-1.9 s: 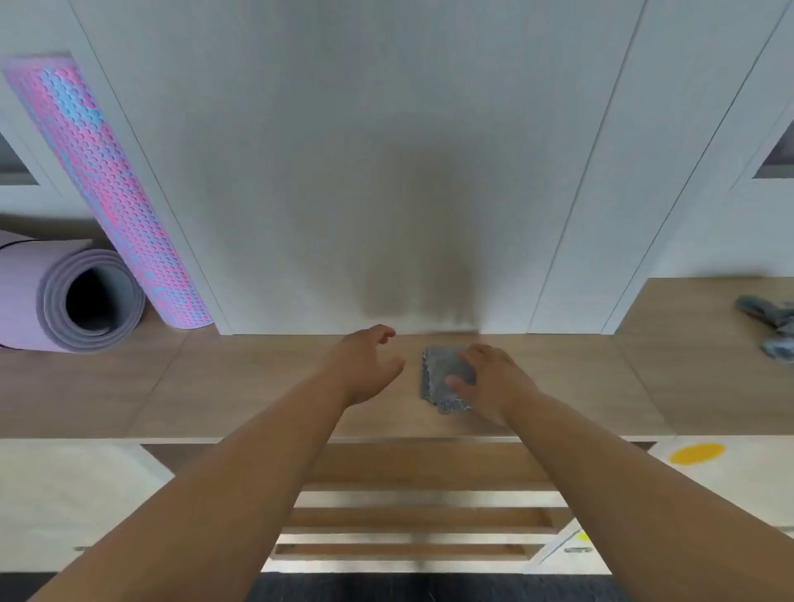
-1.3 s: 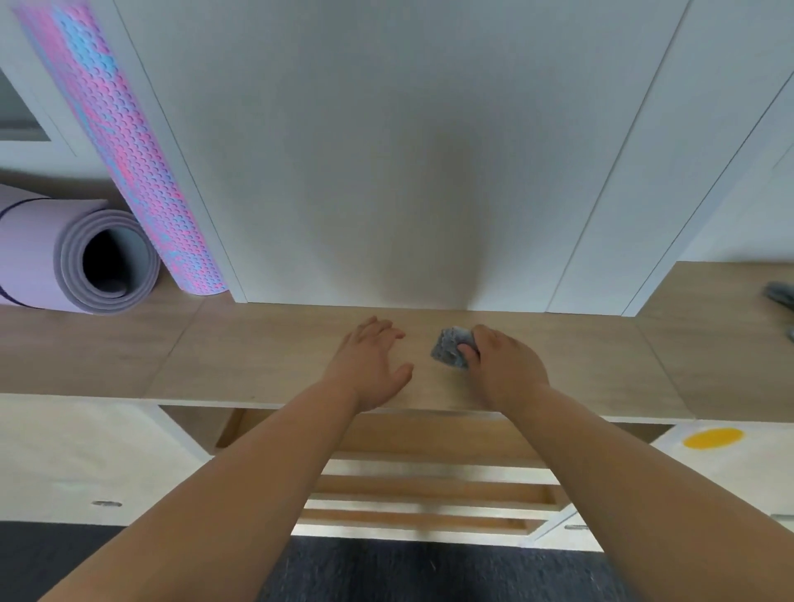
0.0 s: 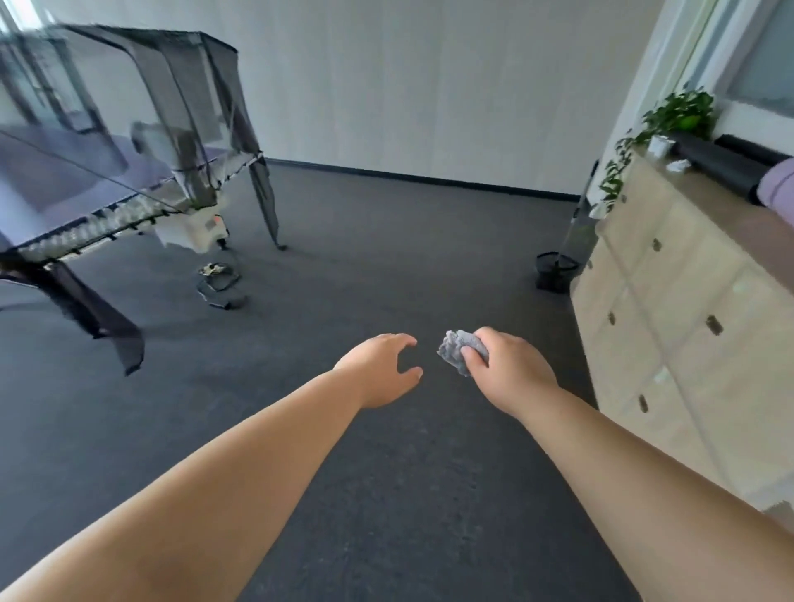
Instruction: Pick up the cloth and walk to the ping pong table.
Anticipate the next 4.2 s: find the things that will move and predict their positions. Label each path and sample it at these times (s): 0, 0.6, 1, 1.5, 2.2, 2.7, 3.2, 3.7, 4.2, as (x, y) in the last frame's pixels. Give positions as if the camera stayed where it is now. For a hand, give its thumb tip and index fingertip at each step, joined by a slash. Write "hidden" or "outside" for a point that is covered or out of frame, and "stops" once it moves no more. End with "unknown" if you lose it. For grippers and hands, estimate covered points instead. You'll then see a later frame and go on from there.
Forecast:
small grey cloth: (460, 350) (43, 364) outside outside outside outside outside outside outside
left hand: (419, 370)/(413, 339) outside outside outside outside outside outside outside outside
right hand: (469, 348)/(485, 360) (41, 359)/(65, 363) outside outside outside outside outside outside outside

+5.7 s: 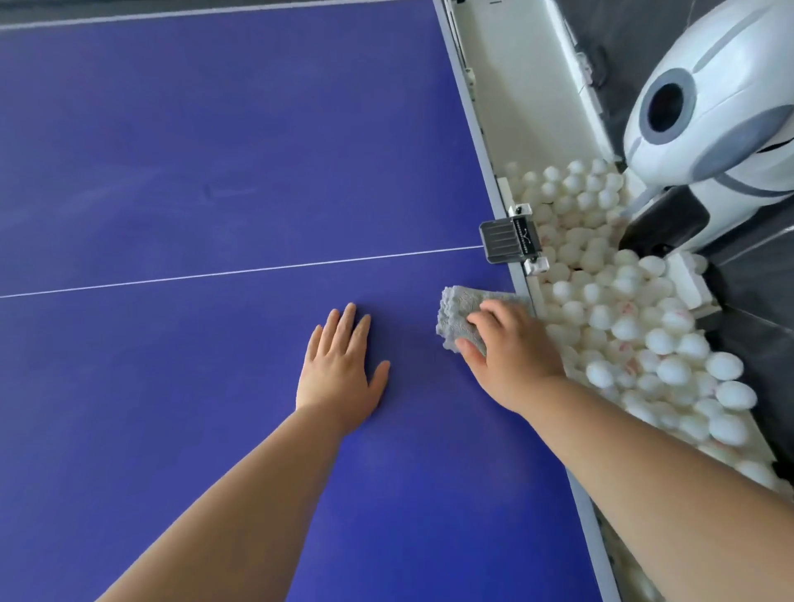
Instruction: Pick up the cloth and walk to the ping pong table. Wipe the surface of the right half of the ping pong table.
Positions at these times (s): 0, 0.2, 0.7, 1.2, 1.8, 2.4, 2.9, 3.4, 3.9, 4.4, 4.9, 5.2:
small grey cloth: (469, 315) (465, 299) (458, 319) (448, 299) (452, 311) (468, 391) (456, 412) (468, 403) (475, 372) (492, 380) (499, 404) (503, 596)
left hand: (382, 357)/(362, 317) (377, 361)/(360, 321) (376, 360)/(359, 321) (376, 359)/(359, 320) (376, 358)/(358, 319) (376, 359)/(358, 318) (377, 361)/(359, 319) (378, 363)/(360, 321) (407, 476)/(385, 422) stops
right hand: (466, 338)/(481, 325) (448, 328)/(471, 290) (443, 349)/(443, 296) (430, 331)/(435, 278) (448, 338)/(441, 289) (465, 423)/(440, 373) (454, 441)/(434, 393) (473, 425)/(457, 380) (491, 398)/(473, 352) (494, 405)/(490, 364) (515, 426)/(497, 389) outside/(471, 572)

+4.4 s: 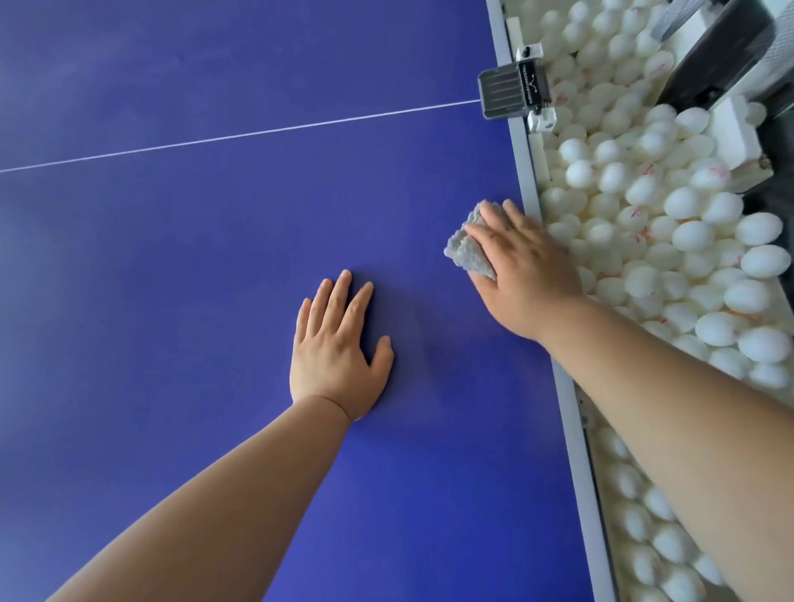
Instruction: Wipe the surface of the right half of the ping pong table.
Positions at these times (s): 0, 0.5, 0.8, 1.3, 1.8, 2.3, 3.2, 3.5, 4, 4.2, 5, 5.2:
small grey cloth: (474, 243) (480, 268) (465, 439) (487, 451) (456, 421) (518, 414) (484, 508) (455, 472) (517, 454) outside (528, 566) outside
left hand: (381, 335)/(361, 285) (380, 335)/(361, 285) (381, 336)/(361, 287) (383, 484)/(368, 421) (386, 483)/(370, 422) (387, 485)/(369, 424) (386, 484)/(368, 421) (387, 486)/(369, 423) (387, 486)/(369, 423) (387, 489)/(370, 424) outside/(358, 578) outside/(360, 575)
right hand: (475, 269)/(474, 227) (496, 290)/(479, 252) (468, 467)/(434, 417) (497, 474)/(468, 419) (451, 448)/(438, 393) (521, 439)/(524, 386) (487, 534)/(475, 474) (452, 502)/(447, 446) (512, 479)/(520, 427) outside/(454, 586) (526, 598)/(534, 537) outside

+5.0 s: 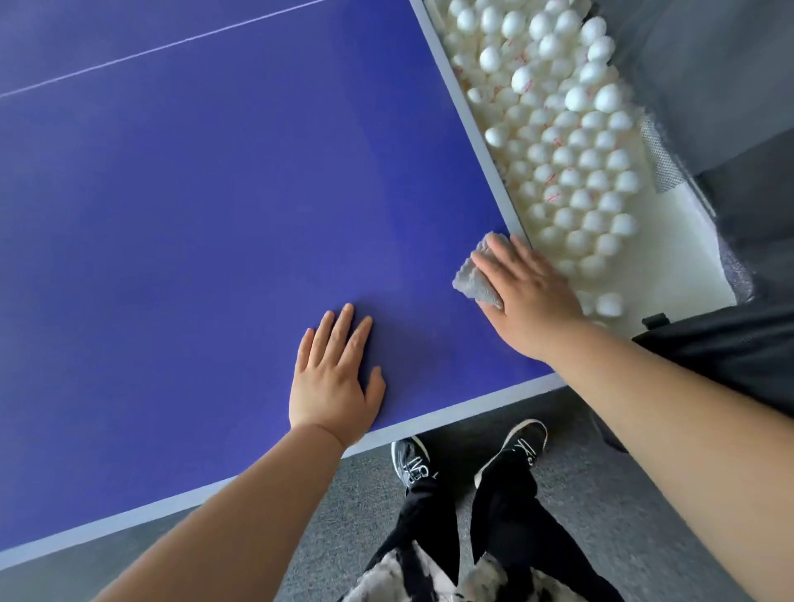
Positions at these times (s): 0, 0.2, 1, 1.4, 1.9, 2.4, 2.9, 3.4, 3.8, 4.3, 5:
small grey cloth: (481, 276) (457, 365) (527, 333) (458, 409) (437, 417) (401, 409) (389, 342) (402, 298) (390, 286) (381, 328) (404, 247)
left hand: (371, 367)/(360, 320) (371, 367)/(361, 319) (372, 366)/(361, 318) (373, 365)/(361, 318) (371, 362)/(357, 317) (336, 375)/(315, 334) (323, 388)/(300, 345) (323, 389)/(300, 344) (321, 388)/(299, 343) (321, 389)/(299, 344) (317, 310)/(295, 276)
right hand: (485, 298)/(481, 254) (459, 392)/(430, 349) (544, 365)/(526, 313) (470, 427)/(433, 389) (448, 447)/(405, 413) (403, 443)/(377, 396) (386, 369)/(369, 322) (396, 319)/(394, 274) (400, 306)/(382, 255) (396, 338)/(359, 302) (407, 264)/(388, 220)

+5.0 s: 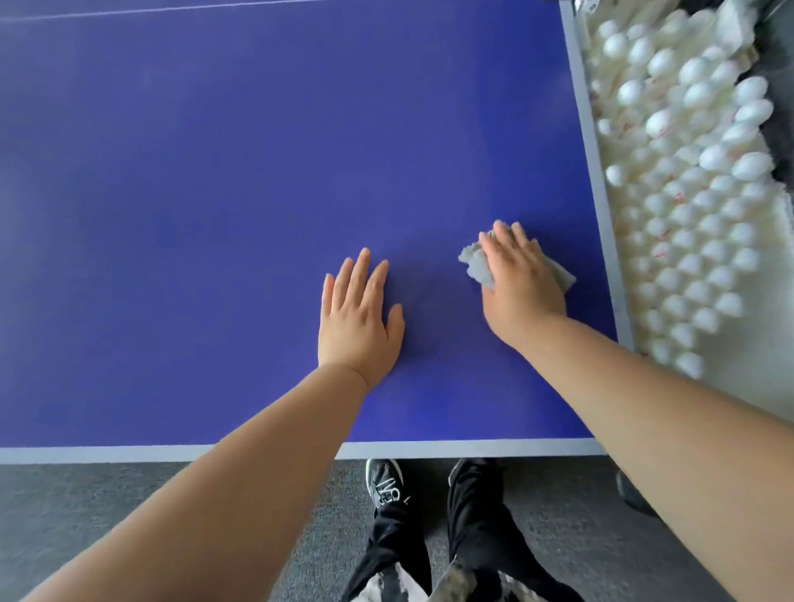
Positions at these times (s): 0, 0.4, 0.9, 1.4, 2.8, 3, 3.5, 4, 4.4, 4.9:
small grey cloth: (494, 264) (485, 280) (465, 269) (455, 272) (484, 121) (433, 187) (431, 135) (429, 122) (472, 72) (454, 74)
left hand: (392, 304)/(378, 264) (385, 263)/(377, 227) (381, 263)/(376, 225) (380, 265)/(374, 226) (378, 149)/(361, 117) (376, 148)/(361, 118) (375, 152)/(361, 121) (374, 153)/(362, 119) (380, 84)/(366, 56) (380, 80)/(370, 56)
right hand: (492, 282)/(485, 233) (497, 290)/(467, 257) (472, 279)/(436, 252) (455, 280)/(418, 269) (476, 134)/(489, 85) (425, 207)/(402, 172) (428, 148)/(410, 116) (426, 140)/(408, 105) (474, 86)/(470, 46) (459, 89)/(439, 54)

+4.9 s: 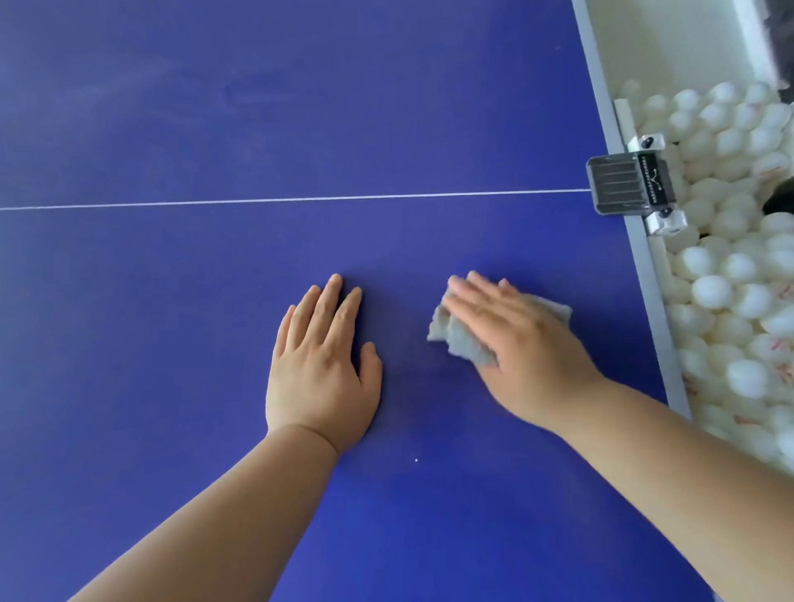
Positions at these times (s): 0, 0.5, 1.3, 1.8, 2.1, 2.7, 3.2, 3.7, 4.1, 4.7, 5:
small grey cloth: (474, 328) (463, 310) (404, 204) (414, 209) (444, 271) (443, 249) (386, 229) (330, 330) (325, 331) (349, 380) (455, 272)
left hand: (362, 343)/(348, 292) (360, 342)/(348, 291) (361, 343)/(349, 291) (364, 343)/(349, 290) (364, 344)/(348, 292) (351, 343)/(335, 295) (284, 353)/(259, 300) (273, 355)/(258, 303) stops
right hand: (481, 347)/(452, 298) (476, 326)/(443, 283) (401, 213)/(398, 188) (396, 225)/(399, 188) (448, 278)/(433, 227) (453, 270)/(445, 235) (406, 243)/(385, 206) (359, 334)/(315, 317) (335, 361)/(298, 323) (360, 406)/(319, 369) (471, 288)/(452, 243)

